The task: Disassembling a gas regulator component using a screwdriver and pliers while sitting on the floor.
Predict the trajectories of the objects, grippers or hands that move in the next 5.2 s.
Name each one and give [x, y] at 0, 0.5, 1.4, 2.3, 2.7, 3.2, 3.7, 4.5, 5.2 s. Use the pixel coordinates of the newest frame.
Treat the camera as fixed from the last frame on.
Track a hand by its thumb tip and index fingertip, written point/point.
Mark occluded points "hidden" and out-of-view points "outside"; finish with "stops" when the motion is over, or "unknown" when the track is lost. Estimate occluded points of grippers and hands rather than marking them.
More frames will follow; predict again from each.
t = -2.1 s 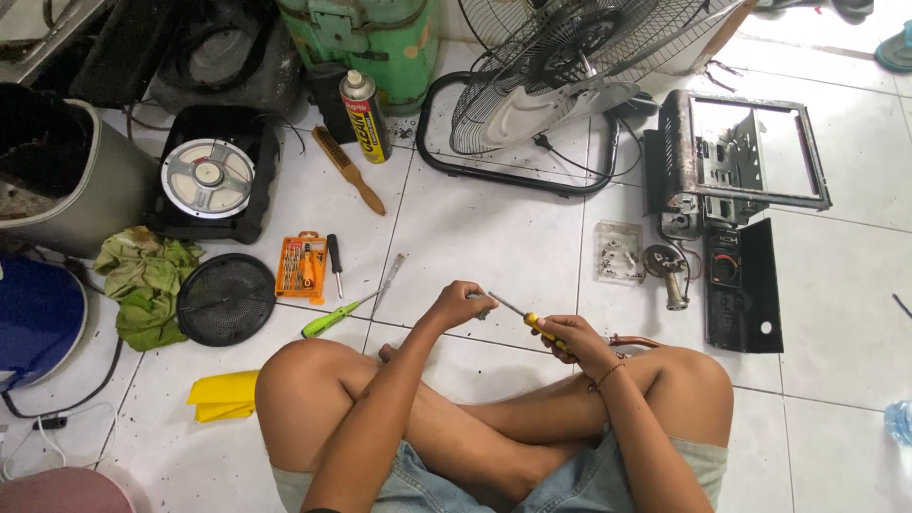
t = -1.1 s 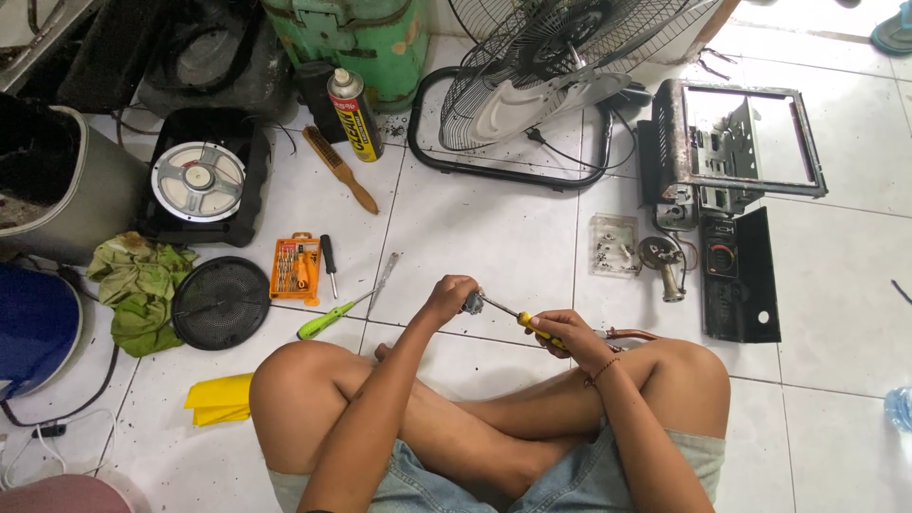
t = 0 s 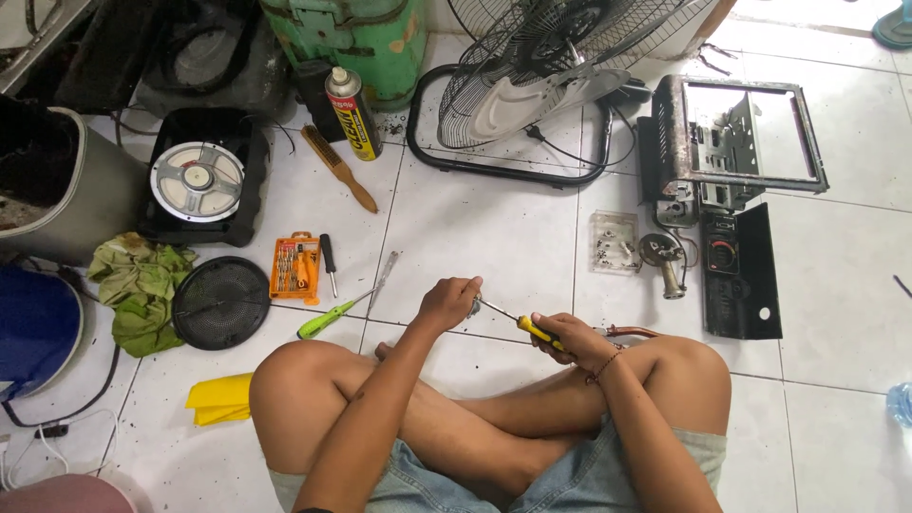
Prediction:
right hand: [534, 315]/[534, 343] [531, 332]/[534, 330] [535, 323]/[536, 340] [528, 331]/[519, 333] [523, 336]/[518, 346] [523, 337]/[519, 348] [524, 337]/[520, 346] [516, 340]/[521, 353] [523, 333]/[527, 342]

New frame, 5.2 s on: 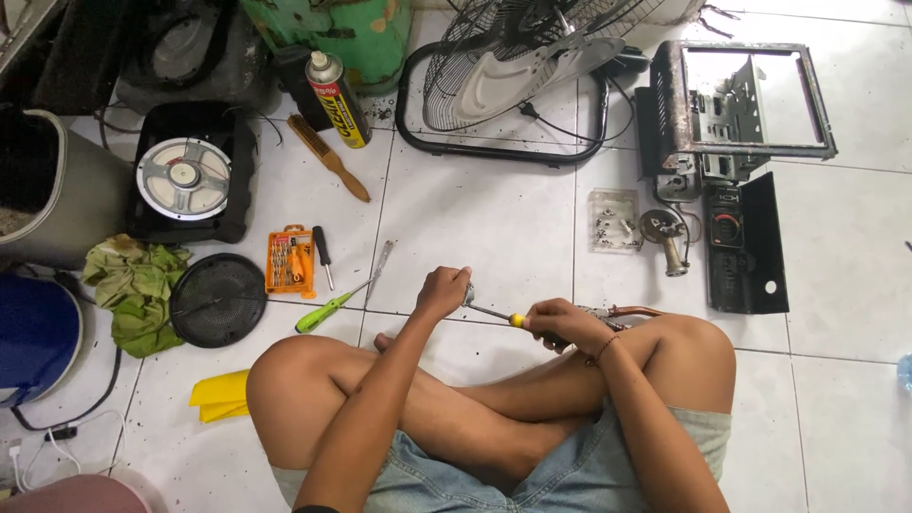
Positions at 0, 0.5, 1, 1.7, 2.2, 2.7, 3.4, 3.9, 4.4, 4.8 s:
left hand: [464, 271]/[461, 298] [464, 271]/[462, 296] [479, 292]/[474, 289] [477, 285]/[475, 289] [477, 286]/[475, 289] [478, 289]/[476, 291] [480, 295]/[473, 301] stops

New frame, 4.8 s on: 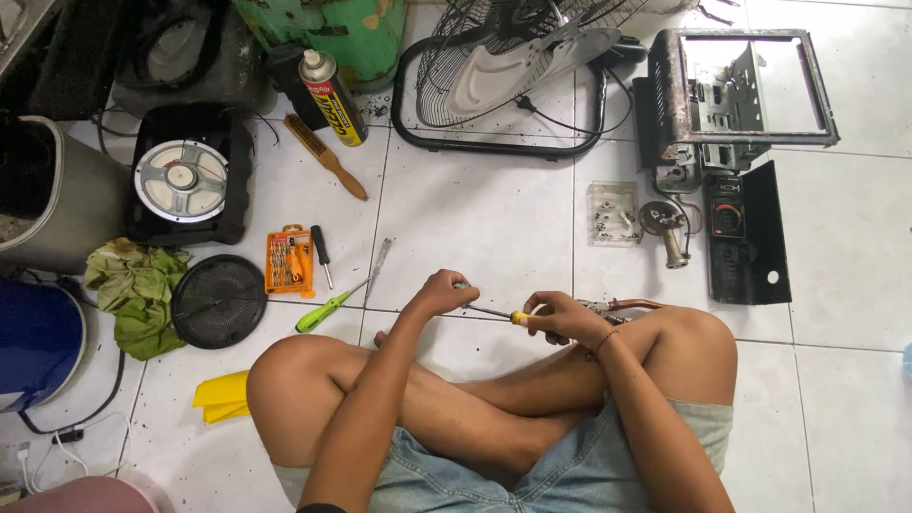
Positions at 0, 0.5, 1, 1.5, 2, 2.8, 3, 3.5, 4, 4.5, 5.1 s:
left hand: [477, 297]/[470, 296] [471, 288]/[476, 290] [472, 298]/[481, 290] [473, 302]/[481, 291] [470, 314]/[480, 298] [471, 315]/[476, 297] [473, 313]/[475, 297] [472, 311]/[476, 297] [474, 310]/[472, 298] stops
right hand: [521, 323]/[527, 322] [531, 306]/[533, 322] [532, 302]/[532, 319] [532, 301]/[532, 319] [537, 307]/[538, 333] [530, 299]/[536, 307] [530, 303]/[539, 314] [532, 297]/[539, 319] [538, 287]/[537, 319] [525, 304]/[530, 311] [524, 315]/[535, 306]

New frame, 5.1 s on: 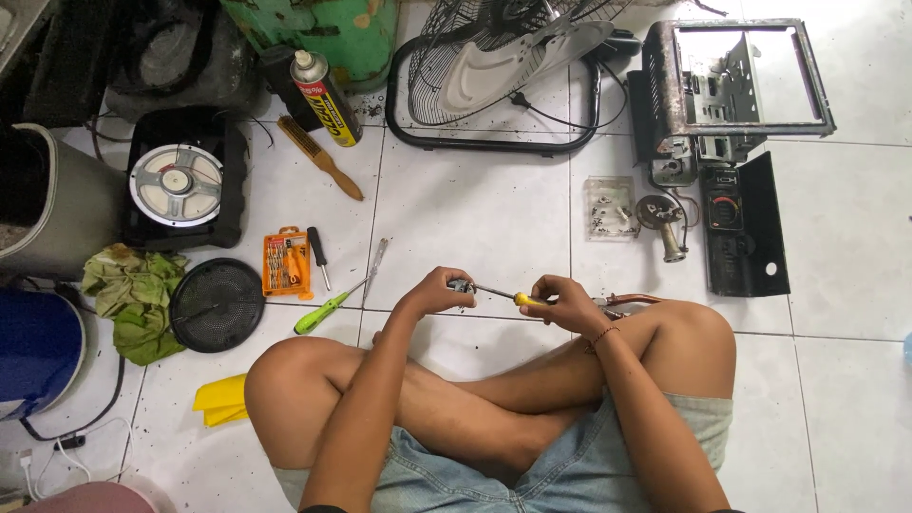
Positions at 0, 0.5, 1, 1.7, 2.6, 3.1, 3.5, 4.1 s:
yellow and black screwdriver: [522, 298] [523, 297] [520, 306] [518, 313] [523, 310] stops
small metal gas regulator: [460, 286] [460, 280] [462, 283] [462, 289] [458, 284] [475, 299] stops
left hand: [475, 304]/[473, 292] [471, 287]/[471, 283] [469, 288]/[472, 284] [474, 298]/[473, 294] [477, 296]/[470, 289] [484, 300]/[481, 300] [493, 290]/[480, 300] [481, 289]/[470, 300]
right hand: [521, 311]/[532, 302] [526, 298]/[530, 307] [522, 308]/[526, 316] [522, 315]/[532, 325] [522, 319]/[527, 314] [484, 318]/[481, 284] [488, 313]/[483, 283] [481, 306]/[476, 275]

